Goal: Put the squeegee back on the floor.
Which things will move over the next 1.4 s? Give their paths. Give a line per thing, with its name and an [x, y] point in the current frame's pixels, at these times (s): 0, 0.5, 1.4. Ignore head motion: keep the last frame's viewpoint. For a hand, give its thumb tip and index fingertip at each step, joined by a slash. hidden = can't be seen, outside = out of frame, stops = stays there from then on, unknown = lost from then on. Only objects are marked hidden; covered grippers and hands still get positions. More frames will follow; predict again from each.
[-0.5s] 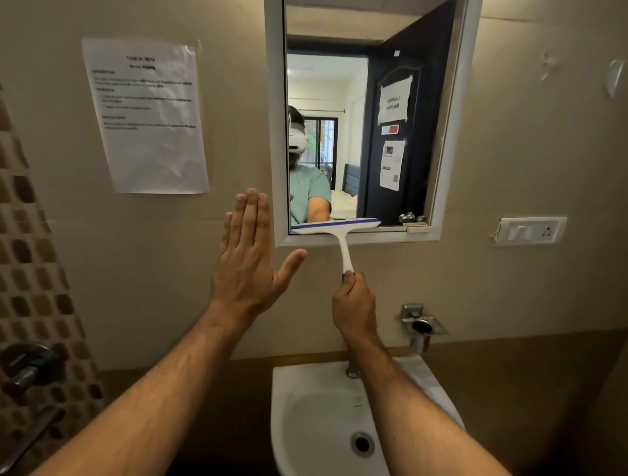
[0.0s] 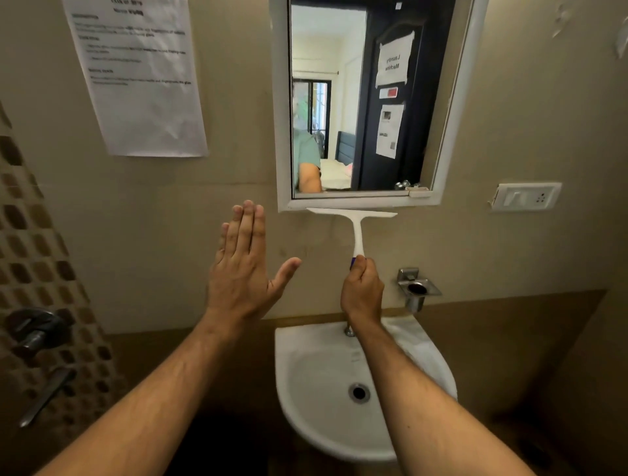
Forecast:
white squeegee with blue grip: [357, 230] [330, 333] [199, 417]
left hand: [296, 256]/[257, 207] [232, 410]/[192, 363] [117, 458]/[108, 428]
right hand: [363, 257]/[352, 269] [331, 364]/[325, 372] [188, 444]/[203, 442]

